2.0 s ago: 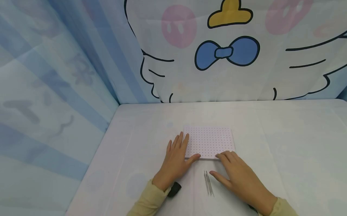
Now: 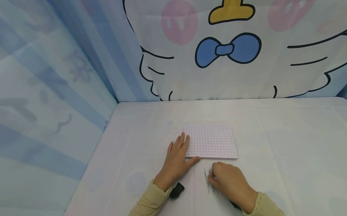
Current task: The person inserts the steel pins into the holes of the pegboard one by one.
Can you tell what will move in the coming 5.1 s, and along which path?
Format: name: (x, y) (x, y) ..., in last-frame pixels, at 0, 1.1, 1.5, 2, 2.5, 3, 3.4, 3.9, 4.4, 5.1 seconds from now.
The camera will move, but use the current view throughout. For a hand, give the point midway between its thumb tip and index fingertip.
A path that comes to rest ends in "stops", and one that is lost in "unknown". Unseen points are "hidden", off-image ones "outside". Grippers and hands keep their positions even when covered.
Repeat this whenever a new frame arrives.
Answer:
thin steel pin: hidden hidden hidden (210, 164) (212, 156) (214, 145) (213, 141) stops
right hand: (213, 176) (214, 174) (213, 173) (212, 166) (213, 157) (215, 146) (215, 141) (213, 140) (215, 139) (215, 154)

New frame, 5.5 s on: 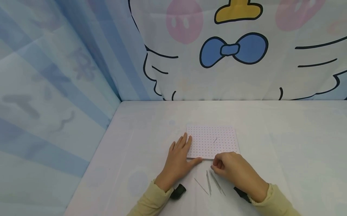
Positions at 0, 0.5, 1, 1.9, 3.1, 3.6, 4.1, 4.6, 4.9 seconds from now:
thin steel pin: hidden hidden hidden (212, 172) (209, 170) (209, 169) (211, 160) (218, 148) (219, 144)
right hand: (214, 168) (212, 177) (216, 176) (217, 177) (212, 172) (210, 171) (212, 163) (219, 148) (220, 143)

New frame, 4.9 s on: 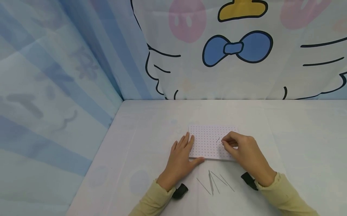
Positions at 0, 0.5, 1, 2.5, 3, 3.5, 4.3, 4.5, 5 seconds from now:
thin steel pin: (219, 178) (219, 178) (219, 178) (219, 178) (219, 178) (217, 176) (219, 174) (219, 174) (217, 170)
right hand: (223, 143) (222, 140) (223, 139) (223, 155) (221, 173) (222, 178) (226, 179) (225, 179) (223, 174)

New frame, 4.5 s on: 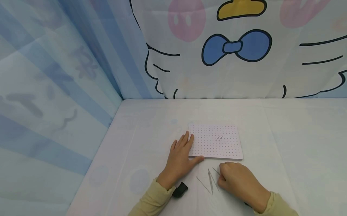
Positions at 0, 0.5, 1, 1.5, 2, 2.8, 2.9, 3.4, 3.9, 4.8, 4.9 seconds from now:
thin steel pin: (218, 172) (216, 168) (219, 157) (225, 149) (225, 141) (222, 140) stops
right hand: (225, 177) (222, 172) (224, 163) (226, 150) (226, 142) (222, 141) (223, 141) (228, 145) (224, 161) (222, 177) (224, 178)

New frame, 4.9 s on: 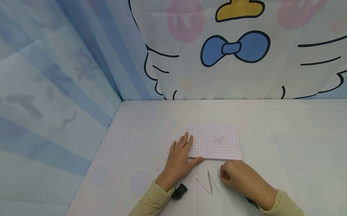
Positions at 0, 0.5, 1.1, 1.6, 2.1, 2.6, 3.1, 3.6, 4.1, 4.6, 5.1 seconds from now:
thin steel pin: (225, 182) (222, 178) (223, 163) (226, 153) (229, 142) (226, 140) stops
right hand: (223, 178) (227, 178) (226, 167) (227, 154) (231, 141) (228, 139) (227, 140) (230, 144) (215, 172) (214, 177) (217, 176)

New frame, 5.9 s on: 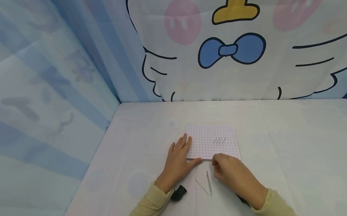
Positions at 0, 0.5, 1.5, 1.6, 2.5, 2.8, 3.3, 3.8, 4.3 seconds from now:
thin steel pin: (213, 166) (222, 153) (227, 140) stops
right hand: (216, 167) (223, 153) (228, 140) (227, 141) (226, 152) (219, 161) (209, 174) (211, 175) (214, 176)

